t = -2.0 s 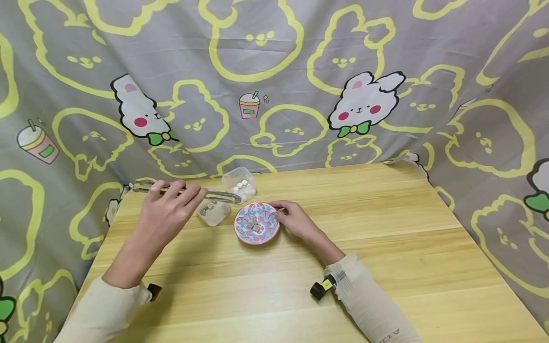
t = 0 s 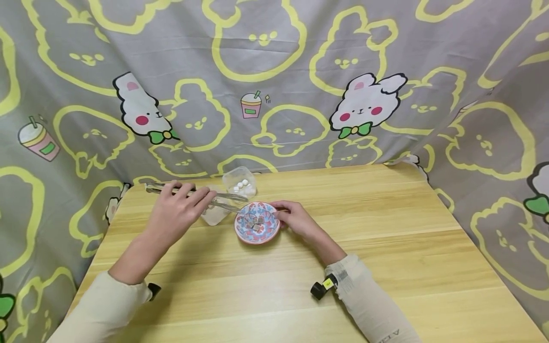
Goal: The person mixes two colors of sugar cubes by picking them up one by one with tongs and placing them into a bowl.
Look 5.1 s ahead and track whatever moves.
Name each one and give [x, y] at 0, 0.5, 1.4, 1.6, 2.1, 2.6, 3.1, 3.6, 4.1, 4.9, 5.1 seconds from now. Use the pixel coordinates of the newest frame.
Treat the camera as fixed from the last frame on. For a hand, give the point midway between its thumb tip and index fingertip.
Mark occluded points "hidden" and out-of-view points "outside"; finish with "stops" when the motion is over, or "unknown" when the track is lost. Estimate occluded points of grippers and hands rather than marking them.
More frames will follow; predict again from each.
metal tongs: [195, 196] [176, 187] [181, 180] [183, 180] [186, 180] [184, 182] [175, 184] [172, 187] [187, 198] [210, 214] [209, 211]
brown sugar cube: hidden hidden hidden hidden [215, 199] [215, 198] [215, 197] [221, 194] [237, 205] [256, 225] [257, 227]
left hand: [206, 193] [185, 184] [189, 182] [190, 182] [194, 183] [193, 183] [183, 183] [182, 185] [197, 196] [216, 212] [213, 210]

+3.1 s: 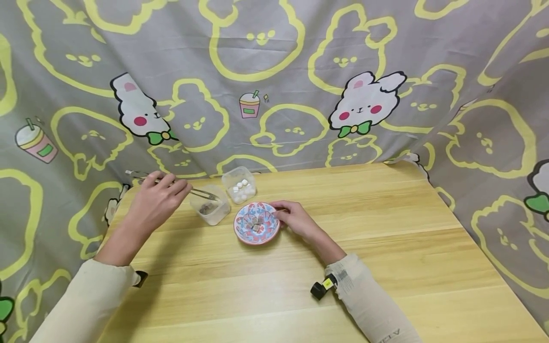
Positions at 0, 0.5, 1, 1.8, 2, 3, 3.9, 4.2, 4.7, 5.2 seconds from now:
metal tongs: [173, 185] [170, 188] [186, 199] [209, 214] [208, 212] [172, 188] [173, 187] [177, 184] [182, 184] [185, 184]
brown sugar cube: [214, 197] [220, 195] [236, 205] [256, 225] [256, 227] hidden hidden hidden hidden hidden
left hand: [182, 183] [181, 186] [196, 197] [215, 213] [212, 210] [178, 185] [180, 188] [183, 187] [187, 189] [188, 189]

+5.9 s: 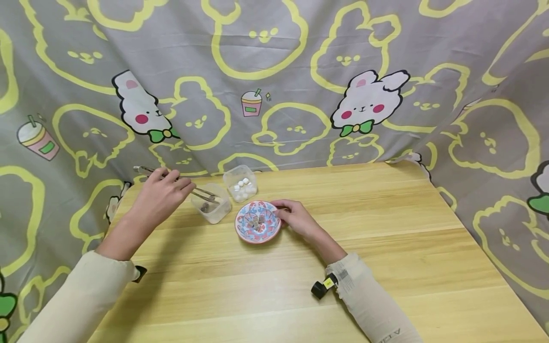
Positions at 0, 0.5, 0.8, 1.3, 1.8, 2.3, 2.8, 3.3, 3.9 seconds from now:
metal tongs: [176, 184] [168, 185] [171, 189] [178, 197] [194, 206] [204, 213] [204, 213] [187, 200] [172, 187]
brown sugar cube: [216, 199] [216, 195] [222, 197] [231, 202] [244, 212] [254, 221] [255, 223] hidden hidden
left hand: [183, 184] [179, 183] [180, 187] [190, 196] [203, 207] [210, 213] [214, 215] [202, 198] [181, 184]

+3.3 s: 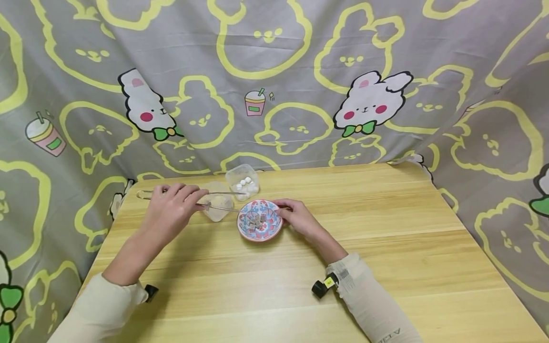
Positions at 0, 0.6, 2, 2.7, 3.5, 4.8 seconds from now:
metal tongs: [190, 197] [176, 185] [181, 179] [185, 179] stops
left hand: [206, 196] [185, 181] [185, 181] [187, 184] stops

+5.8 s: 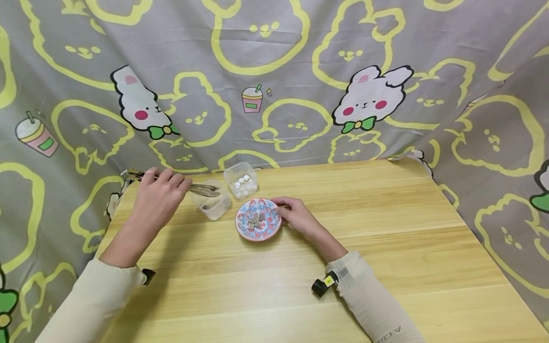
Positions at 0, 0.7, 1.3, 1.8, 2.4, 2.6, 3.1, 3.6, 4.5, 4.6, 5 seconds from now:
metal tongs: [172, 182] [179, 189] [205, 201] [215, 207] [217, 207] [214, 206] [195, 197] [180, 188] [167, 174] [169, 174] [175, 174]
brown sugar cube: [215, 191] [231, 195] [252, 210] [258, 219] [259, 223] hidden hidden hidden hidden hidden hidden
left hand: [181, 180] [195, 188] [218, 202] [228, 209] [232, 209] [228, 207] [212, 198] [195, 188] [177, 174] [180, 175] [182, 178]

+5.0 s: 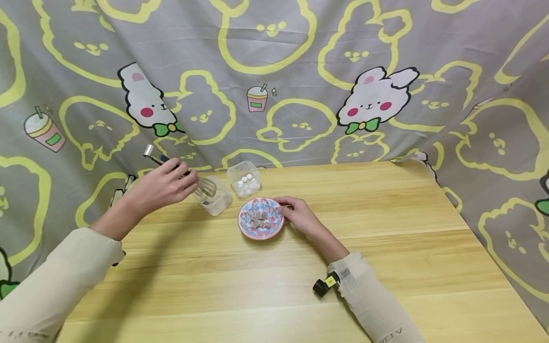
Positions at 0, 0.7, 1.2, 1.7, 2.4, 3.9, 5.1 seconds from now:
metal tongs: [180, 171] [196, 177] [193, 179] [189, 179] [166, 174] [209, 206] [207, 205]
brown sugar cube: [206, 203] [206, 203] [208, 203] [210, 201] [209, 193] [254, 214] [256, 221]
left hand: [187, 176] [198, 182] [193, 184] [193, 183] [177, 175] [218, 205] [215, 202]

